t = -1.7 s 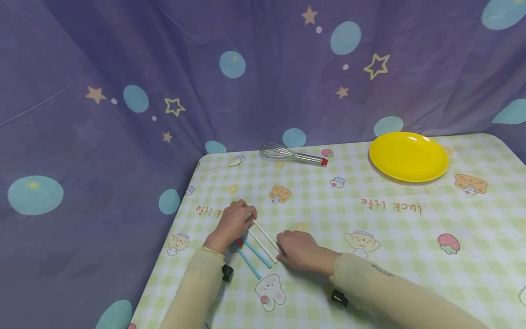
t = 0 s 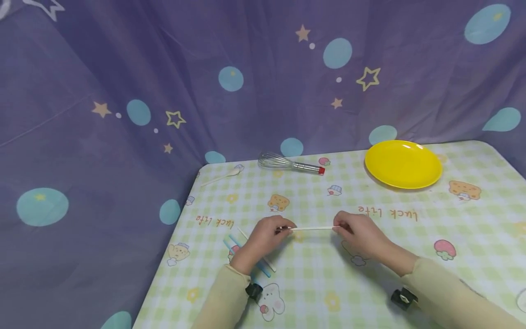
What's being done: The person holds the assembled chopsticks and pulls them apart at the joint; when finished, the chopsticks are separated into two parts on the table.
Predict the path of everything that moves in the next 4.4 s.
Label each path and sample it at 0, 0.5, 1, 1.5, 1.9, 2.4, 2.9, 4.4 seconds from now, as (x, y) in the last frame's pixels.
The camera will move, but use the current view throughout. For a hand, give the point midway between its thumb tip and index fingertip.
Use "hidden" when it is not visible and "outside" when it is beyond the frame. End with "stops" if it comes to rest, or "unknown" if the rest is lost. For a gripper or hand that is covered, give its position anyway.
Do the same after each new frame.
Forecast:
white chopstick tip half: (299, 228) (319, 228) (324, 227) (322, 226) (323, 225) (325, 223) (313, 202) (330, 209)
white chopstick handle half: (325, 228) (343, 225) (342, 228) (341, 227) (342, 227) (343, 223) (360, 216) (341, 232)
left hand: (288, 230) (311, 230) (324, 229) (323, 227) (325, 227) (322, 224) (306, 203) (314, 211)
right hand: (328, 229) (346, 228) (329, 230) (329, 228) (331, 228) (334, 225) (348, 217) (345, 236)

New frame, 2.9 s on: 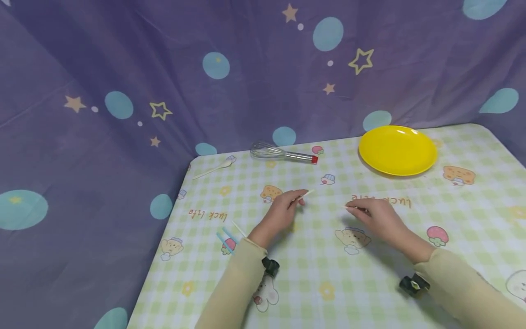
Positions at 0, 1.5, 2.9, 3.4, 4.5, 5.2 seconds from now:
white chopstick tip half: (303, 196) (322, 201) (323, 193) stops
white chopstick handle half: (352, 208) (332, 225) (329, 228) stops
white chopstick handle half: (260, 255) (260, 255) (260, 255) (260, 255) (257, 251) (269, 238)
left hand: (298, 195) (306, 202) (288, 194) (256, 211) (231, 229) (237, 227)
right hand: (341, 208) (338, 227) (320, 224) (281, 242) (261, 261) (274, 242)

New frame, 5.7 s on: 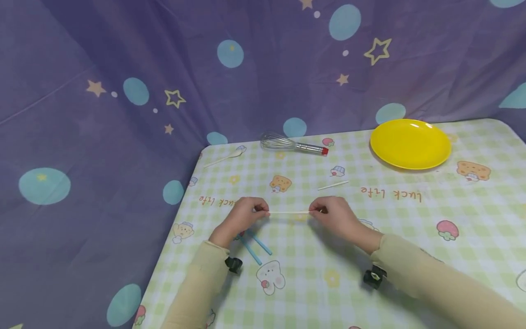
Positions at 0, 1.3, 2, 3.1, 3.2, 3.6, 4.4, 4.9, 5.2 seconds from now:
white chopstick tip half: (277, 213) (326, 207) (328, 208) (329, 207) (329, 207) (329, 207) (327, 206) (319, 199) (315, 196)
white chopstick handle half: (301, 213) (343, 207) (344, 208) (344, 207) (344, 207) (344, 207) (343, 205) (350, 199) (353, 197)
left hand: (263, 214) (324, 208) (329, 209) (326, 206) (326, 206) (326, 206) (324, 205) (314, 199) (311, 196)
right hand: (304, 214) (333, 208) (335, 209) (335, 209) (335, 208) (335, 208) (333, 206) (341, 202) (347, 203)

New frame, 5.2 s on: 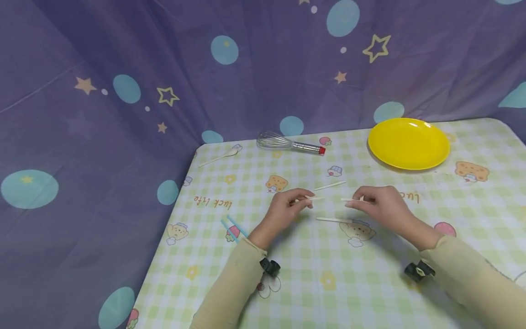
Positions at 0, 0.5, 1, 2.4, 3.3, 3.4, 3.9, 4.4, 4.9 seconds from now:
white chopstick tip half: (311, 198) (303, 188) (305, 187) (333, 187) stops
white chopstick handle half: (350, 200) (355, 190) (352, 189) (333, 215) stops
left hand: (307, 198) (295, 190) (294, 191) (318, 189) (318, 188) (318, 187) (310, 185) (278, 193) (244, 218)
right hand: (344, 205) (348, 190) (354, 194) (333, 216) (335, 218) (334, 218) (333, 216) (306, 217) (268, 243)

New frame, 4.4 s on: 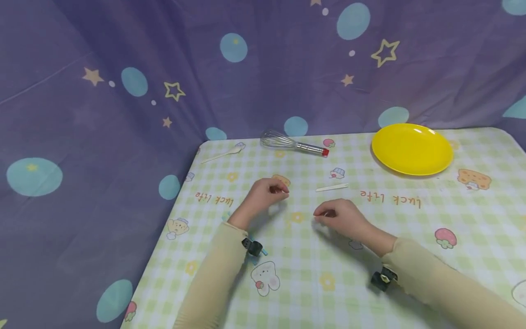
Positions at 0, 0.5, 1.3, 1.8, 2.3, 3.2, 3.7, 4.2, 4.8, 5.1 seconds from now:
blue chopstick tip half: (243, 221) (243, 221) (243, 226) (244, 221) (263, 211) (317, 206) (330, 208) stops
blue chopstick handle half: (264, 251) (264, 251) (258, 245) (265, 234) (286, 214) (342, 206) (344, 212) stops
left hand: (282, 193) (247, 216) (232, 225) (236, 222) (250, 212) (307, 209) (327, 212) stops
right hand: (309, 218) (271, 241) (261, 254) (271, 241) (292, 217) (346, 207) (336, 213) stops

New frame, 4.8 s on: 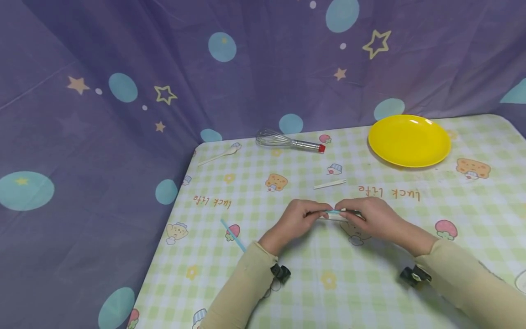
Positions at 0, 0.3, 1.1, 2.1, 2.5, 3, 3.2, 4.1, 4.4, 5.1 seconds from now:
blue chopstick tip half: (325, 211) (325, 210) (308, 195) (304, 186) (316, 186) (325, 190) (327, 189) stops
blue chopstick handle half: (340, 211) (340, 210) (352, 199) (346, 196) (334, 204) (333, 208) (332, 209) stops
left hand: (324, 211) (323, 209) (301, 195) (288, 190) (297, 189) (305, 190) (306, 190) (308, 189) (308, 189) (286, 188)
right hand: (332, 212) (332, 210) (348, 200) (352, 196) (344, 203) (342, 207) (341, 209) (341, 213) (341, 213) (337, 208)

